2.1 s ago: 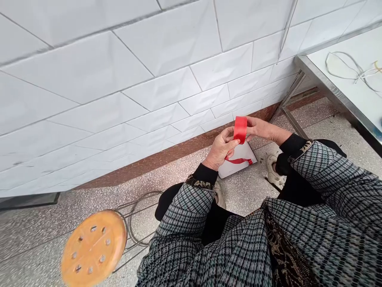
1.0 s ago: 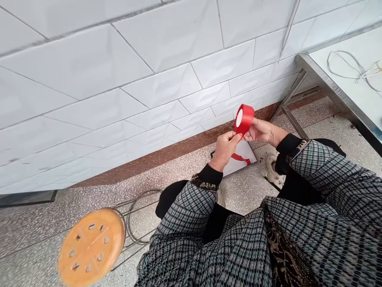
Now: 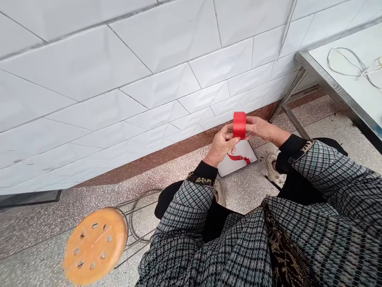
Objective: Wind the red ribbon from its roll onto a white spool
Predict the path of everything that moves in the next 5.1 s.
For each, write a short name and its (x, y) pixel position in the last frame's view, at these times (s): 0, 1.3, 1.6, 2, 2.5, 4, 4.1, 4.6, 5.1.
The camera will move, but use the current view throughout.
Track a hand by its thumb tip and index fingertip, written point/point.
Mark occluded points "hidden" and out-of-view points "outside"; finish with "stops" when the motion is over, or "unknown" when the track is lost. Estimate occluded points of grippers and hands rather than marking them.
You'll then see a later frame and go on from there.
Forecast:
red ribbon roll: (239, 125) (245, 116) (245, 115) (244, 117) (242, 124) (244, 118) (244, 119) (243, 123) (240, 125)
left hand: (242, 139)/(238, 127) (233, 127)/(228, 136) (244, 132)/(236, 138) (243, 134)/(237, 140) (245, 139)/(239, 127) (244, 135)/(239, 141) (242, 135)/(237, 137) (244, 139)/(240, 126) (245, 139)/(238, 127)
right hand: (234, 129)/(235, 127) (247, 119)/(248, 116) (241, 119)/(241, 121) (237, 118)/(236, 123) (234, 124)/(235, 131) (237, 117)/(235, 123) (236, 118)/(234, 124) (235, 123)/(236, 131) (234, 126)/(232, 124)

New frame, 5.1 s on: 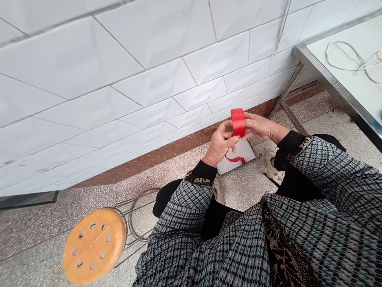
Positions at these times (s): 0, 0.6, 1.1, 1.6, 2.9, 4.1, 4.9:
red ribbon roll: (238, 123) (242, 114) (242, 117) (243, 119) (245, 118) (241, 114) (242, 118)
left hand: (242, 137)/(236, 125) (240, 128)/(238, 135) (243, 132)/(237, 142) (234, 135)/(235, 124) (237, 134)/(235, 134) (237, 130)/(234, 126) (238, 134)/(235, 127)
right hand: (231, 123)/(230, 121) (239, 114)/(239, 116) (236, 115)/(231, 122) (234, 117)/(234, 125) (236, 118)/(232, 125) (237, 119)/(237, 113) (233, 116)/(235, 126)

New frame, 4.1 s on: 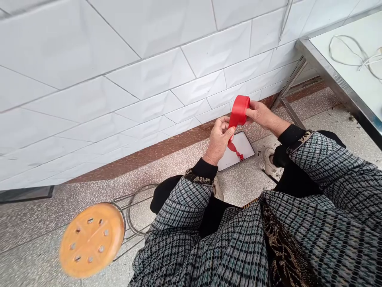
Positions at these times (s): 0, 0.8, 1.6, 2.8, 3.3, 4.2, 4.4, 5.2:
red ribbon roll: (241, 110) (242, 113) (238, 119) (241, 111) (241, 116) (244, 104) (244, 104) (243, 120)
left hand: (237, 126)/(234, 122) (237, 131)/(235, 123) (242, 134)/(236, 121) (242, 127)/(236, 136) (237, 133)/(237, 120) (239, 124)/(235, 127) (242, 126)/(238, 133) (232, 132)/(234, 136)
right hand: (236, 115)/(237, 108) (232, 112)/(234, 121) (233, 125)/(234, 117) (232, 109)/(233, 117) (232, 116)/(233, 123) (233, 101)/(236, 108) (236, 100)/(235, 109) (234, 119)/(234, 124)

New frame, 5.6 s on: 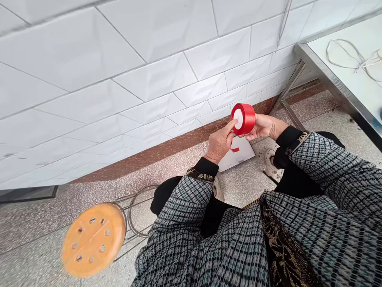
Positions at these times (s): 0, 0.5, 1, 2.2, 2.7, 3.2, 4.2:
red ribbon roll: (243, 119) (242, 120) (241, 114) (242, 118) (237, 121) (238, 119) (237, 125)
left hand: (230, 132)/(235, 122) (235, 135)/(237, 121) (240, 131)/(235, 123) (238, 134)/(238, 121) (240, 135)/(237, 124) (239, 127)/(237, 122) (239, 136)/(232, 132)
right hand: (233, 117)/(234, 125) (232, 118)/(232, 128) (239, 117)/(237, 108) (234, 118)/(233, 125) (233, 124)/(233, 120) (234, 123)/(235, 122) (238, 128)/(231, 115)

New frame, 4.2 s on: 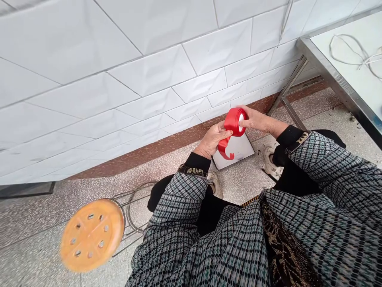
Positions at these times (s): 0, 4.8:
red ribbon roll: (236, 122) (236, 146)
left hand: (238, 133)/(231, 129) (224, 139)/(224, 138)
right hand: (238, 125)/(230, 111) (241, 160)/(242, 155)

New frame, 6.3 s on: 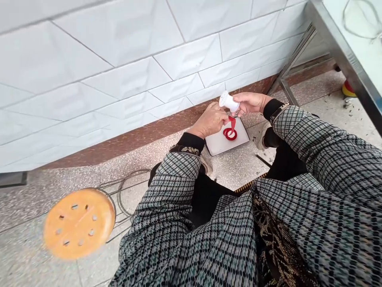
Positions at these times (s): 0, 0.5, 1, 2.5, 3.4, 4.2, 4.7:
white plastic spool: (229, 102) (216, 105) (218, 87) (229, 104) (227, 84) (224, 90) (223, 90)
left hand: (225, 123)/(222, 123) (215, 110)/(212, 110) (227, 109)/(225, 104) (224, 110)/(223, 112) (224, 95)/(225, 96) (225, 97)/(224, 103) (223, 98)/(222, 101)
right hand: (227, 98)/(225, 106) (211, 101)/(213, 109) (211, 80)/(212, 88) (222, 98)/(224, 100) (220, 79)/(221, 86) (216, 89)/(222, 96) (219, 89)/(222, 93)

